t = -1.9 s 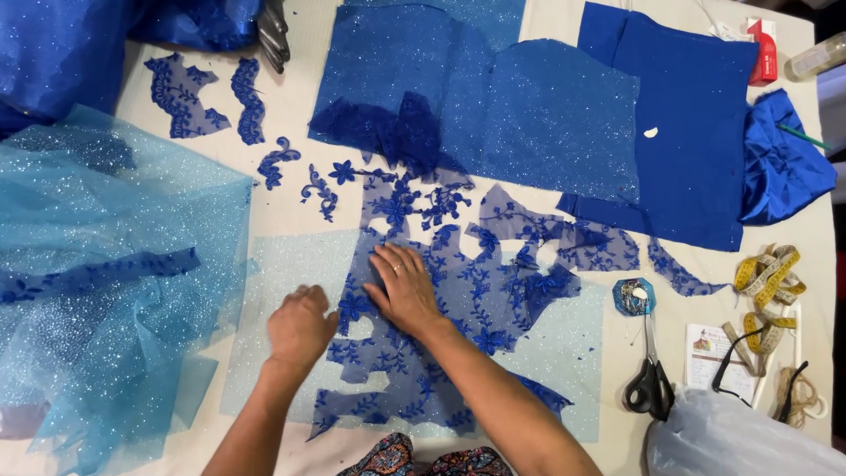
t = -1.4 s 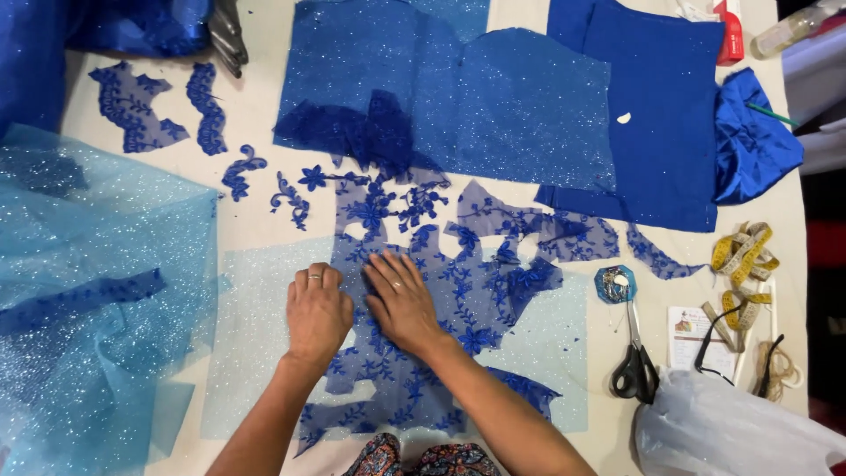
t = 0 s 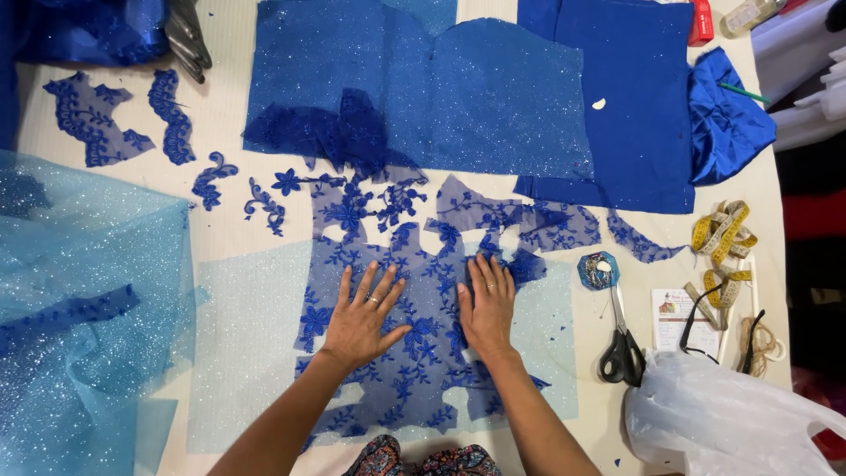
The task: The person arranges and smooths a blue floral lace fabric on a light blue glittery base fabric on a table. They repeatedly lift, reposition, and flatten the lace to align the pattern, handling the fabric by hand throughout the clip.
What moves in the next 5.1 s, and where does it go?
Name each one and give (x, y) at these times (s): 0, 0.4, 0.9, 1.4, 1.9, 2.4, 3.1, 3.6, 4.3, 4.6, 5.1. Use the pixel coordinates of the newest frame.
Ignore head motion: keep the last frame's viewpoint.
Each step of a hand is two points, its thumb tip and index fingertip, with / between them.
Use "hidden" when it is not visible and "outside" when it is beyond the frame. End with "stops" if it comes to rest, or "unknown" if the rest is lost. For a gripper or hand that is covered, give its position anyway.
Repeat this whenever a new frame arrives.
large blue floral lace fabric: (410, 315) (410, 314) (403, 317) (403, 319) (401, 317) (399, 325) stops
left hand: (411, 329)/(403, 281) (412, 329)/(403, 281) (404, 344)/(400, 299) (375, 391)/(376, 344) (363, 430)/(361, 387) (395, 393)/(402, 362) outside/(395, 429) (432, 416)/(437, 401) (445, 421)/(456, 391) (449, 430)/(459, 398) (466, 450)/(472, 406)
right hand: (460, 286)/(469, 262) (455, 279)/(457, 260) (425, 294)/(442, 261) (418, 340)/(430, 303) (430, 424)/(432, 387) (432, 391)/(415, 371) (427, 475)/(403, 438) (553, 428)/(559, 414) (492, 411)/(500, 412) (513, 442)/(516, 436) (523, 408)/(528, 405)

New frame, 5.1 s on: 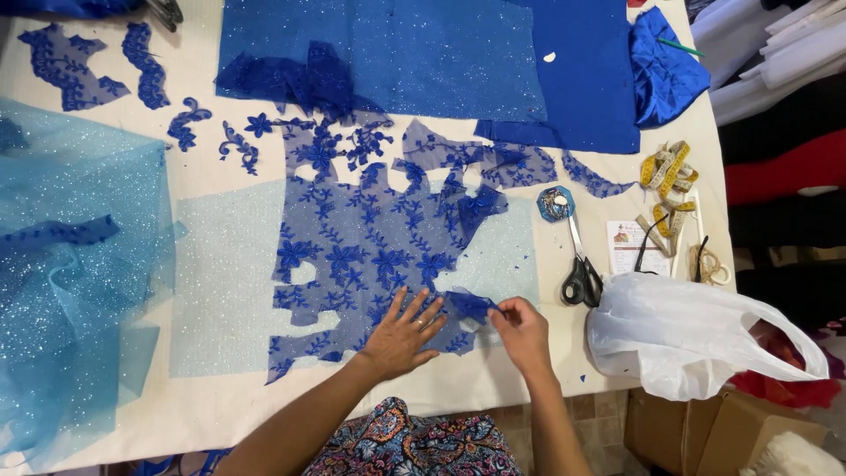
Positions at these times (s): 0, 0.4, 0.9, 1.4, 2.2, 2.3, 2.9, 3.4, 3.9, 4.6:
left hand: (440, 354)/(445, 318) (456, 369)/(457, 326) (356, 301)/(373, 288) (331, 348)/(351, 339) (292, 369)/(280, 345) (291, 368)/(285, 353) (287, 352)/(286, 342) (311, 363)/(319, 352) (326, 350)/(322, 352) (328, 353)/(321, 364)
right hand: (491, 315)/(496, 314) (500, 324)/(499, 312) (434, 296)/(418, 275) (422, 341)/(391, 323) (465, 359)/(470, 344) (459, 359)/(467, 345) (457, 354)/(464, 342) stops

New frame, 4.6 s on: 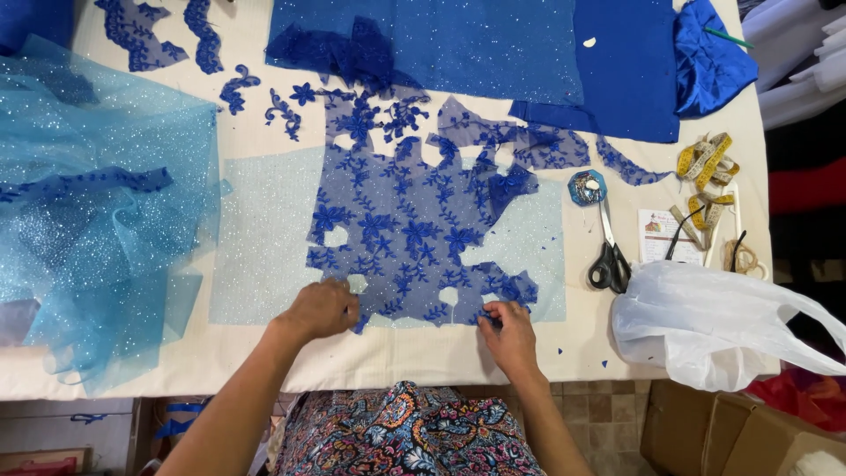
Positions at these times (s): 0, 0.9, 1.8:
left hand: (355, 312)/(347, 322) (389, 334)/(390, 321) (409, 209)/(407, 191)
right hand: (481, 321)/(486, 312) (445, 341)/(427, 315) (422, 205)/(413, 188)

